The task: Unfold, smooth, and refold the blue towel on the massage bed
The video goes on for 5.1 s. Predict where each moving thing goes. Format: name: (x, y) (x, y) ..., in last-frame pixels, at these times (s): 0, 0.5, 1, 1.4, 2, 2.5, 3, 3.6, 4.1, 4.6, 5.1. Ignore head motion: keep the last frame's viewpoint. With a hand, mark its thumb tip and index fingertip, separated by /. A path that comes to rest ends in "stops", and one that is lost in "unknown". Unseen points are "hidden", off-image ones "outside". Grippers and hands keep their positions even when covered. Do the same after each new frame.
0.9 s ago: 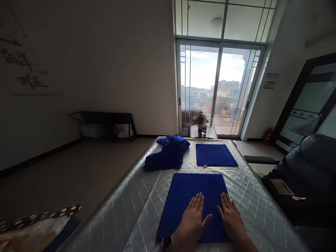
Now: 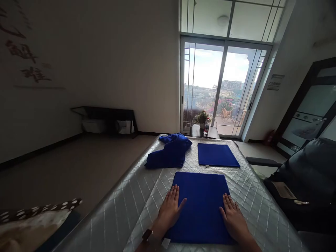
left hand: (185, 200)/(179, 188) (185, 200)/(179, 187) (190, 191)/(182, 182) (215, 194)/(210, 182) (187, 186)/(180, 177) (187, 186)/(180, 177) (200, 188)/(193, 179) (197, 180)/(191, 173) (187, 180)/(180, 172) (186, 179)/(180, 172) (225, 193)/(221, 183)
right hand: (221, 208)/(223, 197) (218, 191)/(220, 182) stops

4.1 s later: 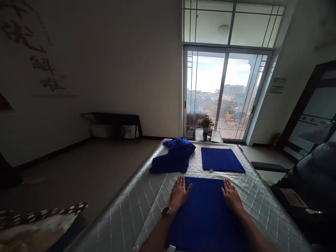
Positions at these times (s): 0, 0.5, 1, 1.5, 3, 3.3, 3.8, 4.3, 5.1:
left hand: (191, 185)/(184, 177) (191, 184)/(184, 177) (230, 200)/(226, 189) (198, 193)/(192, 184) (218, 206)/(214, 193) (192, 202)/(186, 190) (191, 201)/(184, 190) (234, 229)/(229, 208) (189, 226)/(186, 206)
right hand: (223, 189)/(224, 181) (222, 194)/(224, 186) (226, 198)/(223, 187) (224, 195)/(225, 186) (226, 203)/(227, 192) (226, 202)/(227, 192) (229, 216)/(229, 204) (230, 223)/(227, 210) (230, 222)/(229, 208)

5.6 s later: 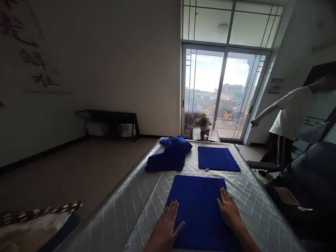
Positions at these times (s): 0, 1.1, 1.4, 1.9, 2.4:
left hand: (182, 223)/(181, 203) (184, 192)/(178, 183) (184, 193)/(178, 182) (183, 192)/(177, 183) (213, 203)/(208, 189)
right hand: (219, 200)/(221, 190) (220, 201)/(221, 190) (220, 200)/(220, 190) (217, 187)/(219, 179) (218, 188)/(219, 179)

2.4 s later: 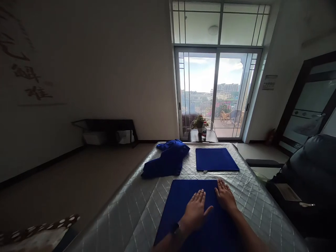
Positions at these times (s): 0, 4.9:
blue towel: (195, 213) (216, 147)
left hand: (212, 207)/(206, 193) (199, 156)/(202, 157)
right hand: (217, 190)/(218, 182) (239, 152)/(235, 151)

